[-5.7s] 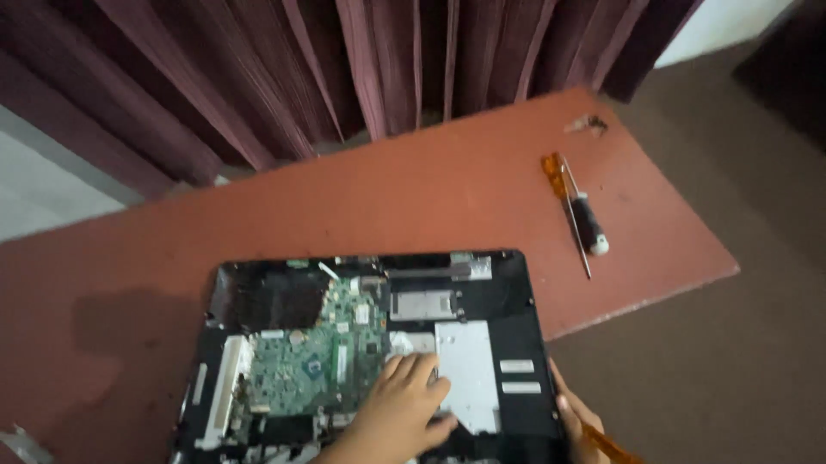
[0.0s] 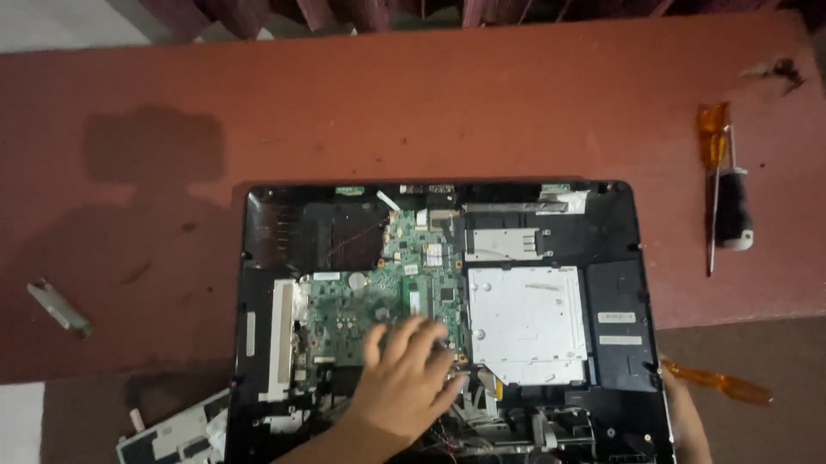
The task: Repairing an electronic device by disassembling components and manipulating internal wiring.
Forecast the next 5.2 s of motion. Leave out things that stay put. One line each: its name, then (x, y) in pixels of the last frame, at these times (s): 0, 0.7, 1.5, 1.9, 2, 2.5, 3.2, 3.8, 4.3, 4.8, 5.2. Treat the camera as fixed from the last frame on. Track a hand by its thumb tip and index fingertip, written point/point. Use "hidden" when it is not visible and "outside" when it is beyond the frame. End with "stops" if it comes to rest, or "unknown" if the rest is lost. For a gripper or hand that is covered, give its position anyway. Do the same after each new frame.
silver optical drive: (542, 325) (547, 314) (554, 315) (554, 314) (553, 313) (547, 310) (544, 313) (549, 319) (518, 323) stops
long orange-handled screwdriver: (681, 372) (696, 362) (700, 378) (704, 380) (704, 376) (701, 369) (705, 364) (720, 373) (670, 340) (435, 345) (114, 351)
open black computer chassis with green motherboard: (445, 329) (443, 322) (434, 324) (434, 324) (432, 322) (434, 319) (445, 319) (448, 319) (457, 322) (433, 330) (419, 293)
wire cable with yellow connector: (496, 385) (499, 374) (512, 378) (478, 447) (471, 444) (489, 452) stops
left hand: (456, 376)/(447, 358) (457, 368)/(466, 350) (475, 383)/(488, 377) (477, 403)/(457, 408) (481, 400)/(464, 394) (484, 413)/(478, 391) (484, 421)/(480, 407) (410, 402)/(408, 389) (245, 427)/(223, 394) (220, 430)/(204, 395) (228, 418)/(212, 382)
right hand: (632, 378)/(611, 362) (658, 346)/(640, 346) (670, 350)/(640, 348) (668, 348)/(630, 345) (668, 348)/(631, 336) (660, 350)/(628, 340) (664, 348)/(633, 343) (672, 346)/(645, 337) (668, 338)/(670, 323) unknown

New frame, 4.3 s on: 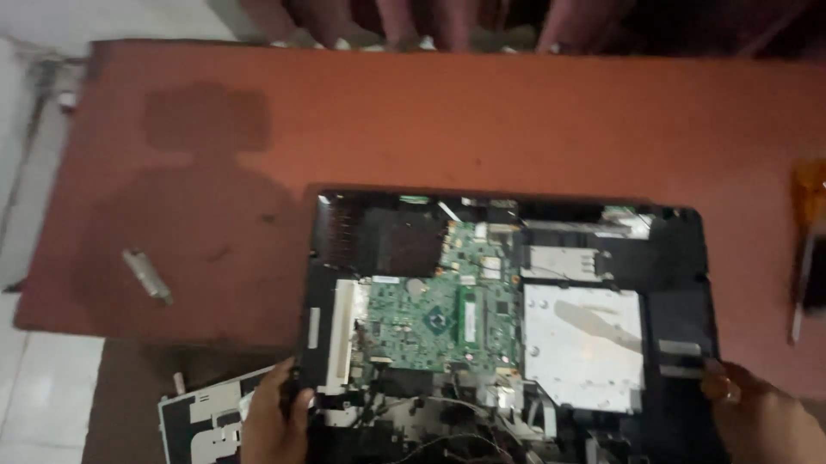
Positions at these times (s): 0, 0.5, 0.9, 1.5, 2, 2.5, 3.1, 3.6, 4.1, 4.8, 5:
long orange-handled screwdriver: (725, 385) (499, 339) (248, 288) (275, 255) (276, 264) (267, 267) (298, 259) (372, 296) (545, 402) (632, 314) (610, 302)
open black computer chassis with green motherboard: (503, 342) (494, 331) (484, 297) (489, 315) stops
tiny screw: hidden hidden hidden hidden hidden (203, 310) (209, 306) (242, 342) (324, 389) (514, 321) (517, 315)
left hand: (305, 399)/(291, 365) (293, 389)/(284, 355) (300, 380)/(292, 346) (283, 392)/(284, 351) (285, 383)/(288, 348) (287, 381)/(294, 347) (287, 384)/(282, 344) (263, 354)/(255, 330) (332, 389)/(325, 379) (493, 316)/(510, 316) (498, 305)/(513, 311)

